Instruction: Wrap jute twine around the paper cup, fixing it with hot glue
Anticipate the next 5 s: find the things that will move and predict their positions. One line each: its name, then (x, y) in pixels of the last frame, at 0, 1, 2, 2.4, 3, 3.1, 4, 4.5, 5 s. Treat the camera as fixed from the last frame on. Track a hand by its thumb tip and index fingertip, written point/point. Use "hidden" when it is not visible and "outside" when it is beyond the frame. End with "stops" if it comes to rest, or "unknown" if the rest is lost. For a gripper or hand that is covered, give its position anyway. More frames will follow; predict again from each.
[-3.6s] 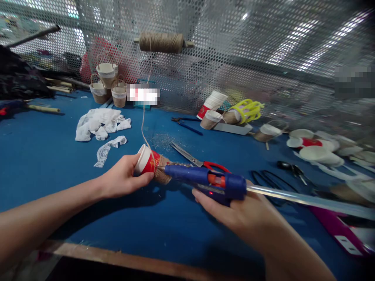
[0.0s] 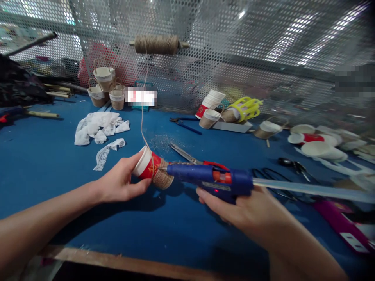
red and white paper cup partly wrapped in twine: (154, 169) (157, 172) (155, 170) (155, 174) (158, 179) stops
blue hot glue gun: hidden (221, 172) (192, 139) (193, 144) stops
strand of jute twine: (142, 125) (142, 125) (142, 125) (143, 129) (178, 125) (178, 125) (171, 128) (167, 128) (165, 128)
left hand: (150, 180)/(155, 168) (148, 185)/(153, 176) (150, 178)/(155, 165) (151, 182)/(153, 171) (158, 195)/(159, 173) (159, 198)/(160, 175) (156, 202)/(160, 177) (155, 203)/(158, 180) (157, 202)/(160, 176)

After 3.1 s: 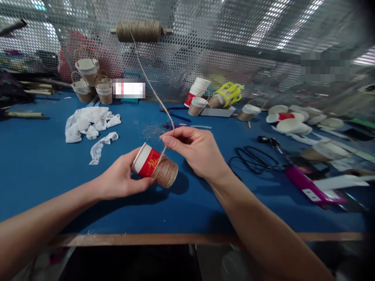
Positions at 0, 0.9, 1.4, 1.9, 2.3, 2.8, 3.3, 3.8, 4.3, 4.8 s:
red and white paper cup partly wrapped in twine: (155, 165) (155, 166) (155, 167) (155, 166) (153, 164) (148, 163) (150, 161) (149, 160) (154, 165) (160, 178)
strand of jute twine: (166, 112) (160, 114) (156, 115) (154, 115) (152, 117) (148, 120) (151, 116) (148, 119) stops
left hand: (155, 180)/(155, 161) (153, 184)/(155, 163) (153, 185)/(154, 165) (154, 184)/(155, 162) (157, 171)/(153, 165) (152, 165)/(148, 166) (150, 166)/(150, 165) (153, 168)/(153, 167) (156, 173)/(154, 171) (161, 186)/(163, 183)
right hand: (161, 138)/(161, 138) (158, 145)/(160, 148) (157, 144)/(159, 151) (157, 143)/(162, 152) (157, 147)/(162, 154) (153, 150)/(156, 156) (155, 145)/(156, 151) (154, 150)/(155, 153) (153, 136)/(150, 141) (148, 109)/(136, 108)

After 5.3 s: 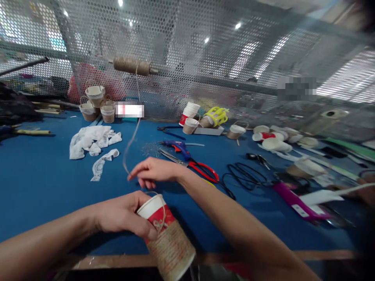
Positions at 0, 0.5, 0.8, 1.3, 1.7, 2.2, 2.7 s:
red and white paper cup partly wrapped in twine: (166, 235) (151, 178) (153, 180) (149, 171) (146, 169) (145, 168) (148, 170)
blue hot glue gun: (179, 148) (178, 146) (179, 147) (194, 149) (192, 168) (194, 168) (196, 168)
strand of jute twine: (127, 148) (135, 132) stops
left hand: (159, 243)/(164, 237) (153, 182)/(155, 177) (154, 186)/(155, 183) (149, 178)/(149, 177) (147, 176)/(149, 173) (147, 174)/(150, 170) (146, 181)/(149, 183)
right hand: (140, 178)/(127, 181) (179, 140)/(177, 137) (178, 145)/(178, 145) (182, 163)/(181, 164) (179, 179)/(195, 192) unknown

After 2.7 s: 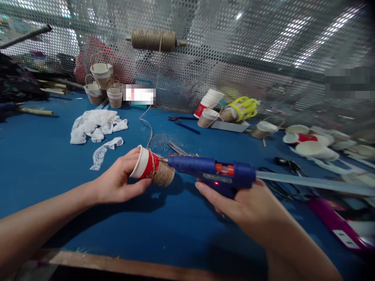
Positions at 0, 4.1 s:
left hand: (150, 178)/(153, 181) (149, 175)/(158, 171)

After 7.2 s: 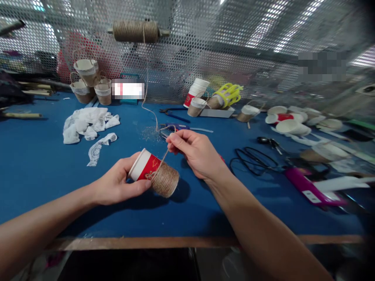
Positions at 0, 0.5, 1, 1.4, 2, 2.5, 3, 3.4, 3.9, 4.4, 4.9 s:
red and white paper cup partly wrapped in twine: (155, 173) (154, 173) (154, 173) (153, 168) (146, 154) (145, 154) (144, 155) (148, 165) (153, 175) (158, 186) (150, 168)
strand of jute twine: (156, 121) (151, 120) (149, 121) (148, 122) (147, 117) (148, 117) (145, 118) (144, 120) (140, 123) (140, 127) (139, 119)
left hand: (152, 181)/(150, 182) (149, 182)/(146, 185) (148, 186)/(144, 191) (149, 178)/(148, 179) (147, 162)/(148, 157) (146, 163)/(148, 156) (147, 161)/(146, 155) (151, 173)/(149, 170) (154, 182)/(151, 182) (155, 192)/(152, 191) (151, 173)/(153, 169)
right hand: (168, 135)/(169, 141) (164, 140)/(165, 146) (158, 145)/(160, 152) (158, 142)/(153, 155) (151, 158)/(151, 145) (150, 161)/(152, 144) (148, 162)/(147, 146) (150, 154)/(147, 152) (149, 157)/(153, 157) (151, 149)/(153, 152) (181, 131)/(183, 129)

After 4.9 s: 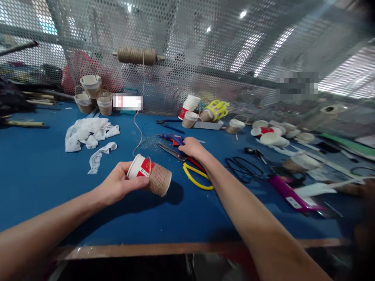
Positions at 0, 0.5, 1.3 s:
blue hot glue gun: (176, 141) (191, 140) (182, 154)
left hand: (151, 180)/(152, 177) (149, 181)/(148, 183) (149, 170)/(149, 177)
right hand: (177, 141)/(178, 139) (183, 152)/(180, 152) (168, 161)/(168, 163)

